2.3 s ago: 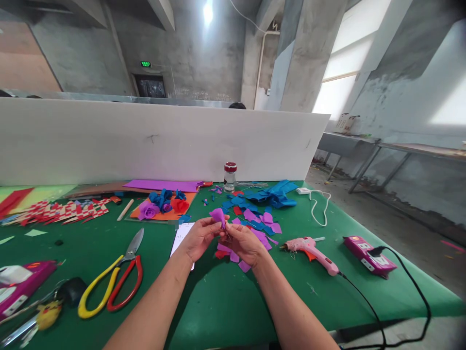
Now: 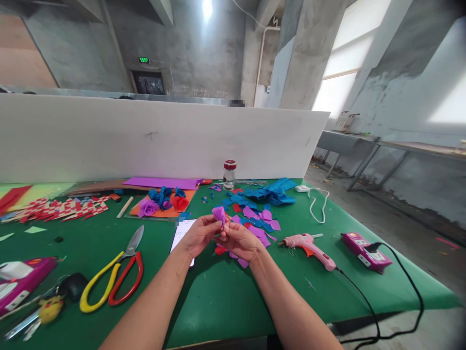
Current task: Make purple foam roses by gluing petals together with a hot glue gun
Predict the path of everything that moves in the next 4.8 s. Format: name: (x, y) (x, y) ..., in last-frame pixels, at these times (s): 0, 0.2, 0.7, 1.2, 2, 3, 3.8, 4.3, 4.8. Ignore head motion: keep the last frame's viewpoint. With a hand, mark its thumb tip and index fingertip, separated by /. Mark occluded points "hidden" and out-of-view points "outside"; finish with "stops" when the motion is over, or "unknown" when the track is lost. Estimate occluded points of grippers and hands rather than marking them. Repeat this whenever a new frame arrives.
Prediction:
purple rose on a thin stem: (219, 214) (219, 213) (235, 201) (227, 202) (225, 201) (227, 202) (231, 204) stops
left hand: (225, 223)/(229, 219) (225, 222)/(229, 219) (232, 223)/(232, 224) (229, 222)/(228, 223) (227, 221)/(227, 223) (229, 221)/(228, 223) (233, 225)/(230, 227) stops
right hand: (224, 227)/(224, 230) (225, 226)/(224, 229) (231, 213)/(231, 212) (235, 209)/(227, 213) (237, 208)/(237, 215) (232, 213)/(232, 214) (231, 214)/(227, 219) (231, 217)/(230, 220) (231, 216)/(228, 216)

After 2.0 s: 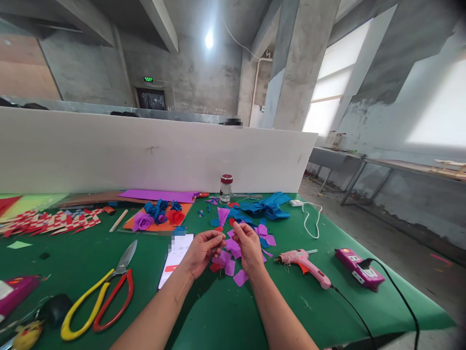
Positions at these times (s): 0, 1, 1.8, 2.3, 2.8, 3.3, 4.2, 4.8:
purple rose on a thin stem: (223, 216) (224, 217) (229, 219) (230, 219) (230, 218) (232, 217) (207, 221) (210, 223)
left hand: (225, 236)/(225, 238) (227, 236)/(226, 238) (230, 240)/(228, 243) (231, 241)/(229, 244) (230, 240)/(227, 243) (226, 235)/(226, 238) (214, 228)/(214, 230) (216, 231)/(216, 234)
right hand: (235, 224)/(234, 230) (230, 228)/(229, 230) (229, 230)/(224, 234) (228, 232)/(227, 235) (228, 231)/(225, 232) (231, 229)/(228, 230) (220, 237)/(220, 242) (215, 245)/(216, 249)

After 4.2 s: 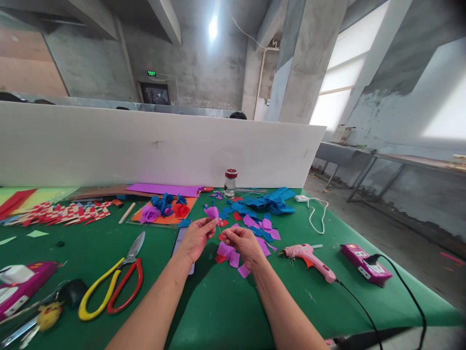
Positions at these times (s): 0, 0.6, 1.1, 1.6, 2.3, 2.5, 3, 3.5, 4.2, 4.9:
purple rose on a thin stem: (213, 214) (215, 216) (202, 210) (203, 210) (214, 214) (218, 217) (216, 214) (218, 207) (230, 217) (219, 229)
left hand: (220, 220)/(219, 222) (221, 223)/(221, 227) (208, 215)/(208, 217) (208, 217)/(210, 218) (219, 226)/(218, 223) (224, 226)/(223, 224) (221, 225)/(220, 223) (221, 221)/(221, 224) (231, 227)/(230, 231) (210, 216)/(211, 225)
right hand: (225, 230)/(225, 234) (220, 237)/(221, 241) (225, 267)/(229, 271) outside (218, 231)/(218, 235) (220, 231)/(217, 232) (218, 233)/(216, 236) (222, 229)/(223, 231) (226, 229)/(224, 226) (224, 236)/(220, 238)

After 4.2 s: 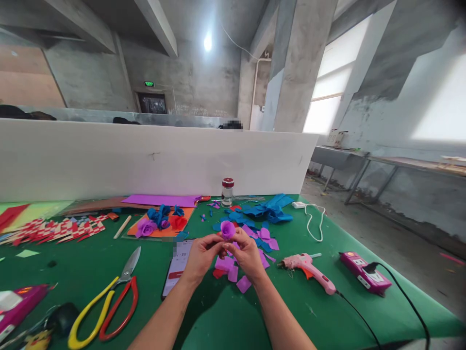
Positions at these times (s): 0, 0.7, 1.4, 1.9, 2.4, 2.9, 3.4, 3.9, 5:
purple rose on a thin stem: (228, 230) (217, 244) (215, 247) (214, 248) (213, 247) (213, 330) (225, 344) (221, 347) (219, 236)
left hand: (228, 242)/(228, 245) (207, 231)/(209, 240) (211, 237)/(210, 248) (212, 238)/(211, 244) (200, 223)/(202, 233) (192, 293)/(205, 316) (222, 328)/(225, 340) (223, 331)/(220, 348) (190, 252)/(182, 239)
right hand: (223, 244)/(222, 241) (222, 251)/(218, 253) (223, 252)/(218, 254) (221, 253)/(217, 256) (217, 253)/(215, 258) (219, 342)/(210, 349) outside outside (223, 247)/(218, 248)

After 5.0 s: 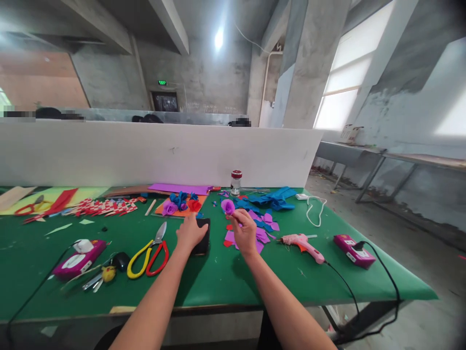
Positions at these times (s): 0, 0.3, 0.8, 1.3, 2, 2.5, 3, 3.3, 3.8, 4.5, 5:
purple rose on a thin stem: (228, 207) (228, 207) (232, 206) (234, 204) (234, 205) (234, 205) (234, 204) (237, 203) (236, 205) (236, 204) (231, 208)
smartphone: (202, 237) (203, 235) (204, 233) (203, 233) (202, 232) (206, 228) (211, 216) (207, 219) stops
left hand: (205, 224)/(198, 215) (210, 229)/(202, 216) (209, 229)/(204, 215) (209, 228)/(204, 216) (210, 245)/(202, 226) (210, 238)/(204, 222) (216, 219)/(209, 211) (199, 207)/(196, 211) (202, 208)/(203, 212) (191, 205)/(195, 209) (198, 192)/(201, 195)

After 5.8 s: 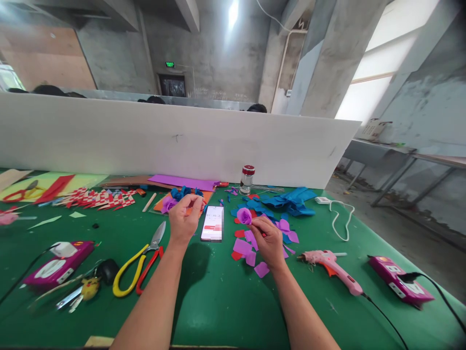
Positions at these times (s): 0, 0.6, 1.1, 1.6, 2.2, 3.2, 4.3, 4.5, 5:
purple rose on a thin stem: (245, 216) (238, 222) (239, 222) (242, 219) (237, 222) (242, 218) (250, 222) (234, 235) (231, 230)
left hand: (201, 199)/(204, 203) (216, 209)/(217, 210) (218, 209)/(215, 215) (214, 205)/(213, 212) (231, 215)/(228, 228) (235, 219)/(233, 229) (198, 198)/(197, 209) (211, 204)/(214, 204) (230, 218)/(227, 227)
right hand: (250, 225)/(247, 227) (245, 228)/(240, 231) (246, 228)/(241, 231) (247, 226)/(243, 231) (244, 227)/(239, 231) (247, 226)/(243, 232) (251, 230)/(245, 239) (239, 242)/(236, 252) (237, 236)/(235, 244)

